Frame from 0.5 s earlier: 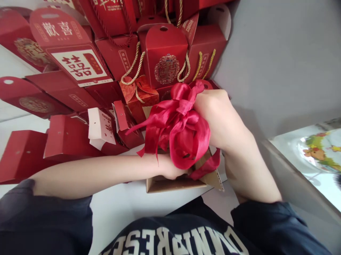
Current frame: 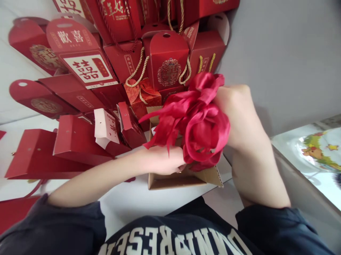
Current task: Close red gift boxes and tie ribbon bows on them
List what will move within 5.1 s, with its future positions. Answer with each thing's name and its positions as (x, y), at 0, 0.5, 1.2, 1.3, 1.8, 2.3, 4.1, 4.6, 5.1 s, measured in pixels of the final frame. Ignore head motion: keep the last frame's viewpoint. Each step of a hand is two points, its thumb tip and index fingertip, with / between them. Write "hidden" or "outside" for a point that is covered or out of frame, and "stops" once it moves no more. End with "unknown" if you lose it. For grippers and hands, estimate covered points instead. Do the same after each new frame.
bunch of red satin ribbons: (193, 120) (226, 85) (233, 93) (237, 91) (220, 102) (175, 113) (160, 161) hidden outside
open brown cardboard box: (180, 176) (180, 176) (180, 176) (180, 176) (180, 176) (181, 173) (144, 169) hidden outside
white paper sheet: hidden (153, 144) (172, 129) (171, 130) (172, 153) (173, 164) hidden hidden hidden
right hand: (205, 111)/(219, 112) (208, 83)/(231, 93) (233, 83)/(254, 95) (234, 81)/(256, 95) (220, 93)/(249, 101) (182, 118)/(188, 124) unknown

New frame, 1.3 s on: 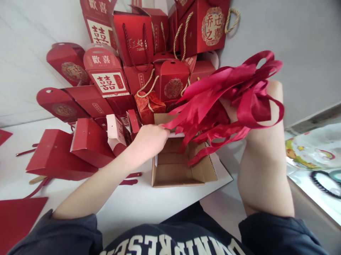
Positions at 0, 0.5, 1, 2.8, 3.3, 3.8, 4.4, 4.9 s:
bunch of red satin ribbons: (226, 103) (215, 110) (180, 118) (170, 152) outside outside (35, 119) (15, 128)
open brown cardboard box: (180, 159) (180, 159) (185, 169) (167, 146) hidden outside (17, 119) (6, 130)
white paper sheet: (175, 133) (174, 156) (176, 165) hidden hidden hidden hidden hidden
pair of dark red handle straps: (131, 178) (131, 178) (131, 178) (131, 178) (131, 178) (131, 178) (131, 178) (110, 189)
left hand: (166, 137)/(165, 138) (170, 170)/(171, 166) (172, 174)/(162, 178) (141, 194)/(154, 199) outside unknown
right hand: (224, 96)/(239, 106) (214, 104)/(234, 109) (186, 122)/(190, 126) unknown

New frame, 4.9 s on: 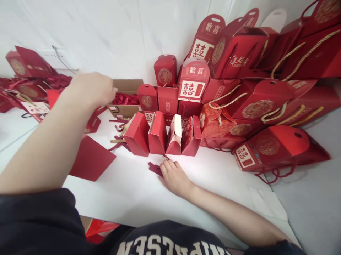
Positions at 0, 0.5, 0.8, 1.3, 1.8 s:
pair of dark red handle straps: (156, 169) (167, 155) (157, 161) (154, 167) (155, 166)
left hand: (119, 88)/(110, 91) (130, 143)/(125, 139) (145, 164)/(144, 157) (152, 175)/(151, 170) (146, 168)/(138, 161)
right hand: (160, 177)/(160, 169) (175, 157)/(169, 152) (164, 162)/(164, 160) (155, 185)/(158, 163) (159, 190)/(158, 158)

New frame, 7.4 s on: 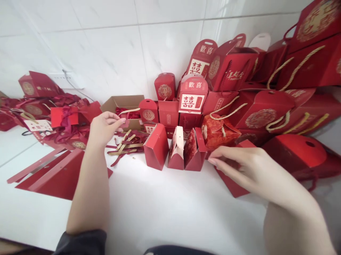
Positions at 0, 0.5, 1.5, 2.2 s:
dark red strap with tan backing: (128, 112) (133, 129) (175, 152) (180, 156)
left hand: (126, 121)/(121, 120) (131, 133)/(128, 134) (183, 161)/(189, 159) (176, 156)/(182, 156)
right hand: (215, 162)/(213, 164) (204, 168)/(205, 174) (192, 172)/(183, 172) (185, 159)/(187, 165)

